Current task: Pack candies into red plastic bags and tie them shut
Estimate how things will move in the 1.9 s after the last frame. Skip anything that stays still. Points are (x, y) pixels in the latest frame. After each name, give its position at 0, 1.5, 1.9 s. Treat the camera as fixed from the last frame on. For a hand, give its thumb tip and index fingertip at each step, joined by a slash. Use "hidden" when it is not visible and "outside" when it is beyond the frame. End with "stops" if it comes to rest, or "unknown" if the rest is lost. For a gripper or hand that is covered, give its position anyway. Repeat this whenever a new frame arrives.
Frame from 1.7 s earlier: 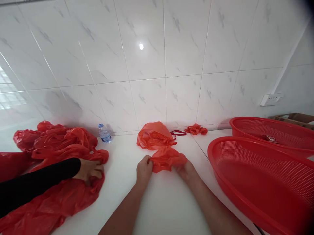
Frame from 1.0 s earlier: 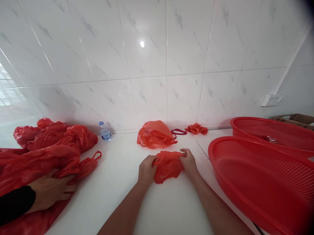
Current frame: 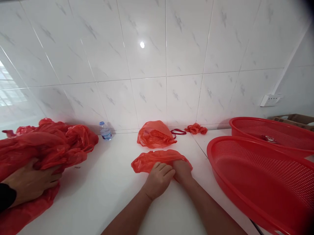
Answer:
red plastic bag: (159, 161) (162, 174) (161, 173)
left hand: (165, 170)/(171, 169) (167, 180)/(166, 186) (156, 182)/(155, 163)

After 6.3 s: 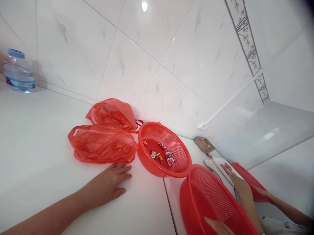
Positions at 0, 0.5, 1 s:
red plastic colander basket: (213, 206) (202, 168) (195, 145)

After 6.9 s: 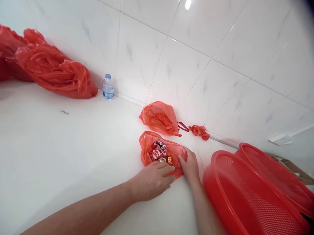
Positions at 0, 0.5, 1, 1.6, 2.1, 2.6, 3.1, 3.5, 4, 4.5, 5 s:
red plastic bag: (159, 153) (163, 157) (161, 157) (158, 157) (158, 158) (160, 160) (159, 156) (165, 152) (153, 148) (163, 150) (164, 153)
handful of wrapped candies: (160, 152) (160, 152) (159, 153) (154, 153) (156, 153) (160, 156) (160, 155) (166, 149) (153, 144) (158, 147) (163, 150)
left hand: (167, 182)/(172, 178) (145, 145)/(144, 131) (163, 148)/(165, 146) (159, 147)/(159, 136) (161, 145)/(156, 139) (151, 139)/(149, 134) (141, 130)/(136, 135) (149, 107)/(145, 110) (122, 125)/(120, 112) (142, 152)/(139, 127) (152, 143)/(149, 127)
right hand: (181, 155)/(184, 147) (182, 157)/(185, 148) (176, 157)/(179, 146) (177, 158)/(180, 145) (178, 157)/(180, 146) (184, 153)/(185, 150) (189, 155)/(188, 149) (204, 155)/(200, 150) (186, 155)/(183, 150) (210, 138)/(202, 135) (187, 159)/(192, 140)

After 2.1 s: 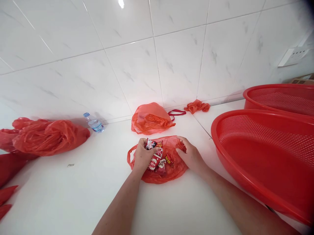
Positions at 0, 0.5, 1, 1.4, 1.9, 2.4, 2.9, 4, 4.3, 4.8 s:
red plastic bag: (161, 161) (162, 162) (156, 161) (150, 158) (144, 157) (143, 159) (152, 158) (163, 167) (165, 167) (168, 168)
handful of wrapped candies: (158, 157) (160, 159) (157, 158) (153, 152) (148, 152) (151, 152) (156, 153) hidden hidden hidden
left hand: (158, 147)/(150, 145) (143, 148)/(139, 145) (125, 148)/(125, 153) (105, 130)/(108, 133) (95, 159)/(94, 146) (127, 171)/(121, 147) (134, 157)/(132, 140) (153, 149)/(151, 145) (156, 152)/(151, 142) (154, 151)/(157, 152)
right hand: (179, 149)/(177, 137) (182, 142)/(183, 138) (183, 143)/(183, 136) (193, 137)/(190, 133) (182, 144)/(180, 139) (176, 122)/(172, 122) (172, 154)/(177, 127) (156, 153)/(155, 144) (159, 147)/(162, 150) (170, 139)/(164, 143)

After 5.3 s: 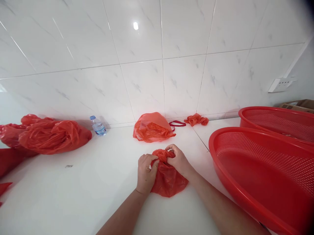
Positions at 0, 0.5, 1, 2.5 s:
red plastic bag: (167, 175) (170, 174) (170, 170) (107, 149)
left hand: (157, 161)/(159, 160) (161, 164)/(165, 163) (151, 182)/(155, 186) (107, 156)/(105, 153)
right hand: (166, 159)/(166, 152) (170, 154)/(165, 150) (185, 148)/(180, 146) (165, 158)/(162, 160)

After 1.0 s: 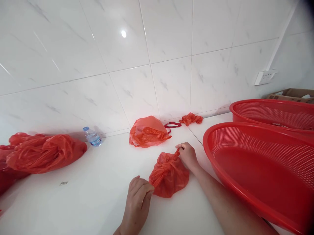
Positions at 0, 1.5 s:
red plastic bag: (169, 174) (103, 160)
left hand: (149, 191)/(153, 194) (103, 167)/(101, 164)
right hand: (182, 149)/(177, 148) (163, 163)/(160, 165)

